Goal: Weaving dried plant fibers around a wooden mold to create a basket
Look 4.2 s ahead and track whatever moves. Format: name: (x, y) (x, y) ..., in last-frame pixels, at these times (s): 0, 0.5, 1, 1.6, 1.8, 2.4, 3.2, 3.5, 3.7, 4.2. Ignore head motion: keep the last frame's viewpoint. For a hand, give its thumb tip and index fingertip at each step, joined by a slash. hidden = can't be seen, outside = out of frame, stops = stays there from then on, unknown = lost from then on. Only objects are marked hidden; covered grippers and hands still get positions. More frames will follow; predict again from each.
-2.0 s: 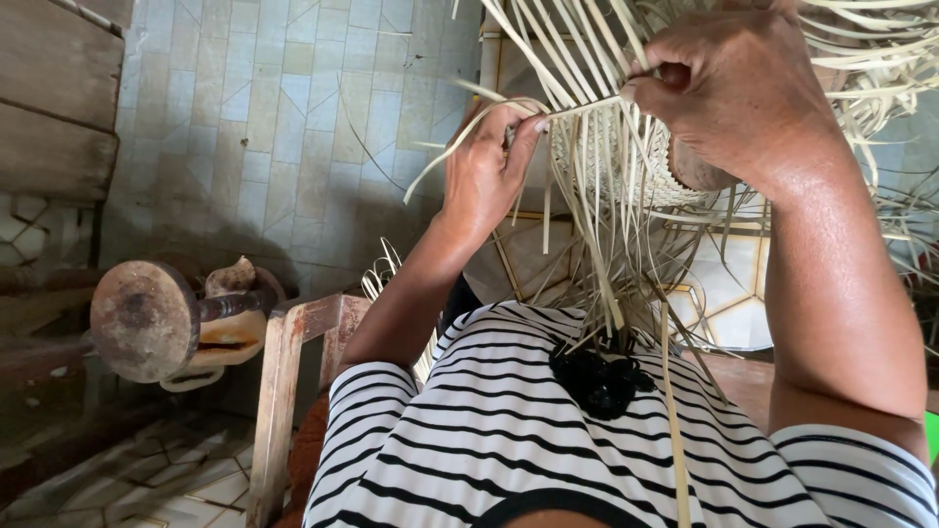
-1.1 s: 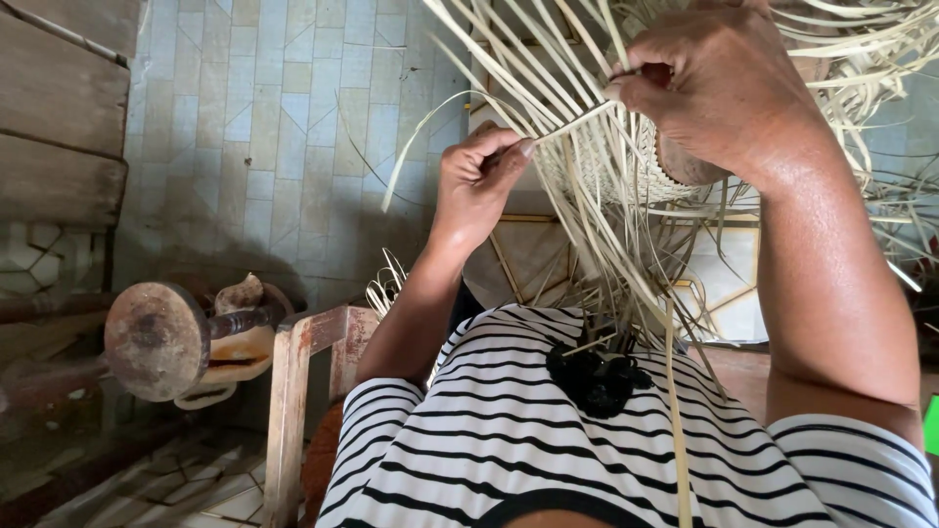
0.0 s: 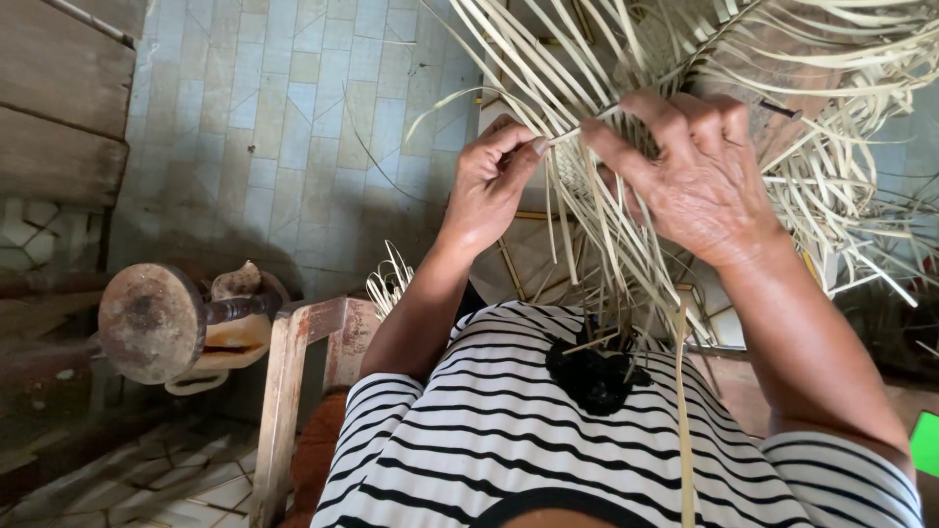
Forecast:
partly woven fiber basket on wooden mold: (646, 125) (663, 115) (674, 116) (674, 102) (666, 108) (690, 92) (678, 97) (681, 92) (674, 96) (671, 113)
left hand: (542, 143)/(558, 140) (546, 156)/(553, 161) (534, 162)/(541, 161) (549, 163)/(555, 147) (548, 141)/(558, 130) (549, 139)/(551, 120) (557, 148)/(556, 133) (540, 141)/(534, 128) (552, 124)/(552, 129) (565, 133)/(564, 98)
right hand: (665, 147)/(588, 119) (546, 162)/(547, 122) (539, 152)/(538, 129) (550, 155)/(552, 145) (561, 178)/(557, 176) (510, 105)/(537, 115) (520, 139)/(504, 108) (542, 143)/(541, 119) (570, 161)/(563, 150) (523, 69)/(504, 77)

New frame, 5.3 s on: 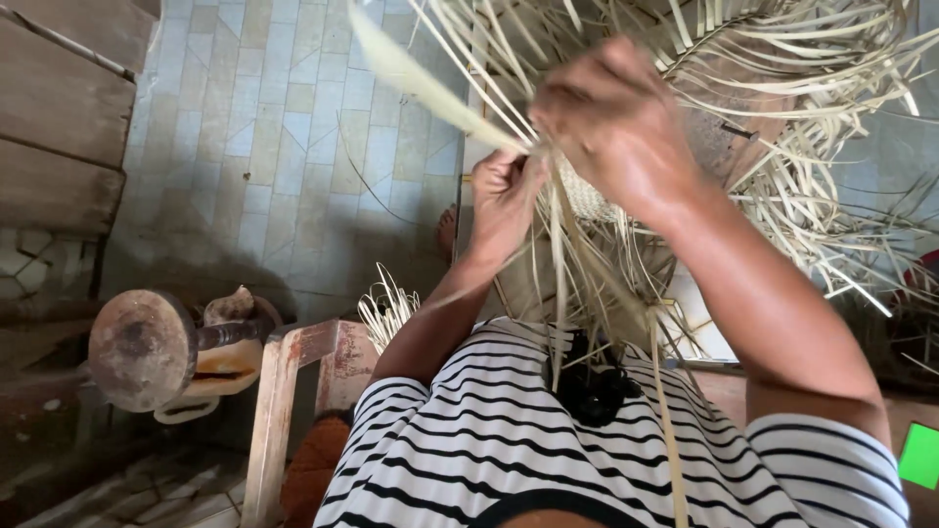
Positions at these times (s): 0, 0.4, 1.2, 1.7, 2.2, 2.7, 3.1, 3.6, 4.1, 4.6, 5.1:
partly woven fiber basket on wooden mold: (653, 139) (644, 145) (627, 165) (644, 116) (626, 163) (643, 115) (648, 124) (628, 163) (646, 118) (626, 158) (627, 153)
left hand: (545, 157)/(547, 160) (544, 149)/(542, 124) (555, 144)/(542, 110) (556, 131)/(566, 123) (563, 137)/(567, 130) (564, 139)/(571, 122) (572, 114)/(582, 114) (568, 142)/(564, 114) (573, 144)/(577, 117) (571, 142)/(571, 120) (576, 129)/(582, 103)
right hand: (541, 106)/(539, 108) (547, 141)/(547, 118) (540, 111)/(550, 102) (566, 162)/(567, 158) (547, 100)/(565, 98) (592, 152)/(588, 148) (578, 183)/(584, 163) (556, 92)/(543, 102) (596, 164)/(581, 157) (521, 63)/(516, 64) (580, 87)/(573, 90)

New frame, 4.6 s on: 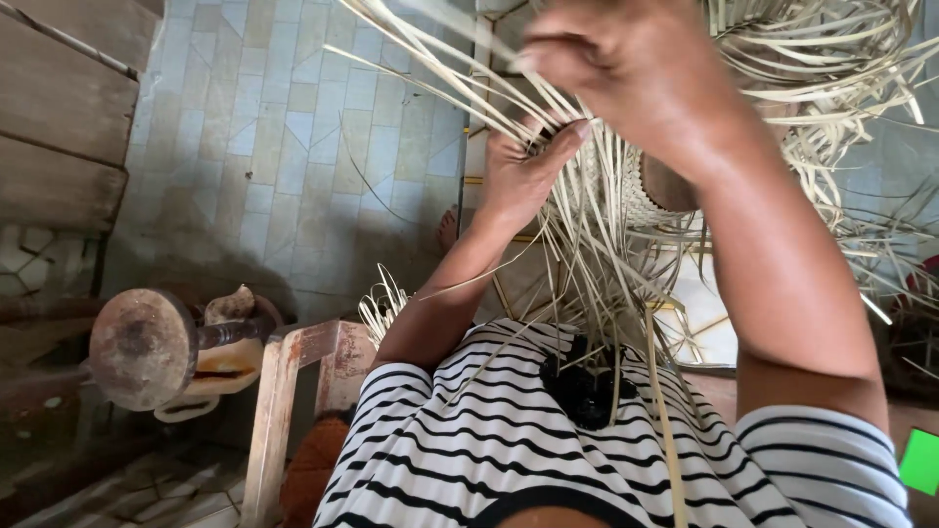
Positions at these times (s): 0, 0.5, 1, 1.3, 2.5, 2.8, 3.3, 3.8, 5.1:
partly woven fiber basket on wooden mold: (628, 161) (629, 156) (626, 157) (629, 157) (651, 129) (646, 133) (626, 159) (639, 155) (649, 141)
left hand: (573, 145)/(573, 122) (577, 131)/(584, 105) (579, 128)/(586, 113) (583, 138)/(584, 120) (576, 140)/(584, 131) (579, 133)/(588, 120) (584, 135)/(567, 111) (593, 125)/(596, 107) (601, 115)/(601, 88)
right hand: (523, 66)/(518, 67) (582, 90)/(575, 93) (593, 100)/(584, 101) (585, 102)/(584, 101) (637, 175)/(620, 121) (598, 141)/(593, 121) (555, 99)/(575, 86) (605, 106)/(611, 87) (609, 70)/(622, 89)

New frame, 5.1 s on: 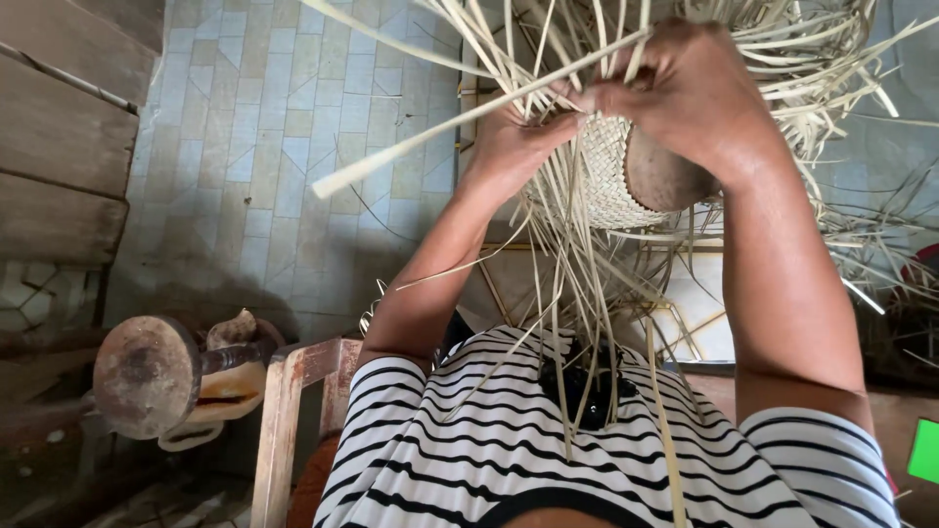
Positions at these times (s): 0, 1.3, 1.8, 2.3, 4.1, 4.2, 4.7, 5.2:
partly woven fiber basket on wooden mold: (624, 147) (626, 151) (632, 149) (626, 155) (638, 141) (638, 138) (635, 133) (644, 136)
left hand: (578, 125)/(576, 100) (596, 110)/(591, 111) (597, 113)/(586, 112) (626, 114)/(609, 111) (622, 106)/(613, 84) (621, 104)/(615, 89) (615, 98)/(603, 102) (620, 99)/(602, 106)
right hand: (579, 83)/(593, 100) (614, 139)/(605, 127) (609, 90)/(596, 88) (619, 123)/(611, 124) (642, 51)/(674, 69) (628, 61)/(638, 73) (644, 178)/(633, 187) (688, 102)/(685, 111)

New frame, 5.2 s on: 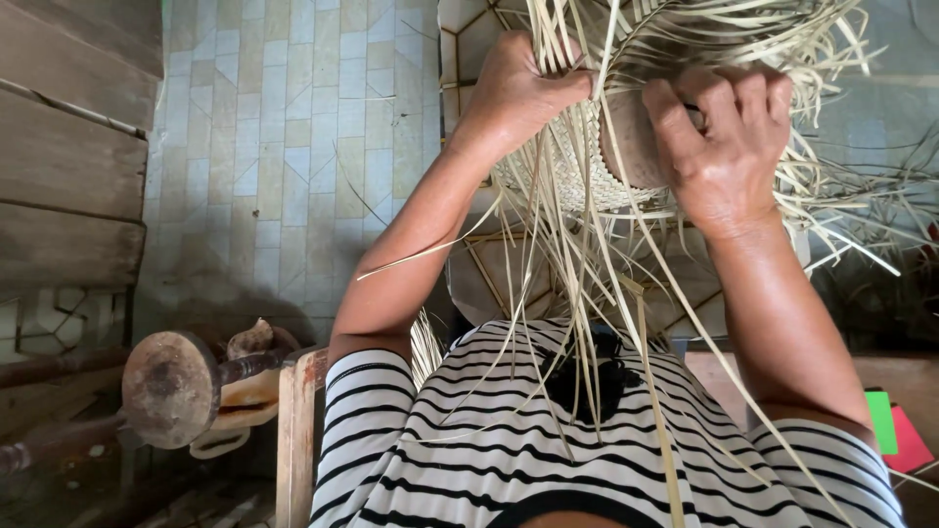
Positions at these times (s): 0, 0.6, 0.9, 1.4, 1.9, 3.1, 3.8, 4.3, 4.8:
partly woven fiber basket on wooden mold: (616, 114) (607, 118) (600, 114) (597, 115) (589, 115) (592, 115) (586, 113) (582, 119) (598, 117)
left hand: (589, 79)/(570, 88) (581, 83)/(567, 92) (596, 71)/(568, 85) (554, 22)/(553, 34) outside/(526, 1) (470, 162)/(473, 114) (491, 150)/(487, 141) (500, 156)/(493, 146) (526, 156)/(541, 152)
right hand: (658, 75)/(654, 85) (653, 47)/(643, 52) (636, 14)/(613, 13) (603, 121)/(615, 44) (589, 95)/(599, 46) (552, 189)/(521, 154) (512, 216)/(498, 201) (511, 215)/(494, 207) (537, 238)/(535, 226)

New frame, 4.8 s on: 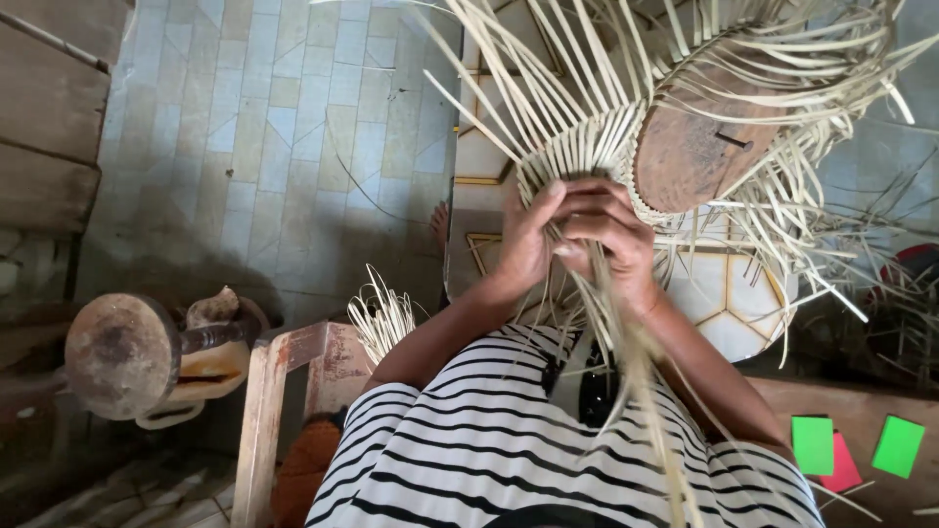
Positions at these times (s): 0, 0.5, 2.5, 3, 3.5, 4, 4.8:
partly woven fiber basket on wooden mold: (643, 135) (642, 158) (678, 146) (673, 151) (674, 159) (674, 158) (651, 176)
left hand: (563, 165)/(577, 163) (603, 224)/(586, 184) (592, 199)/(585, 177) (593, 188)/(585, 161) (597, 191)/(587, 161) (599, 189)/(587, 159) (605, 162)/(601, 163)
right hand: (558, 250)/(556, 236) (666, 373)/(646, 335) outside outside (869, 527)/(840, 498) outside/(850, 526) (829, 168)/(790, 131)

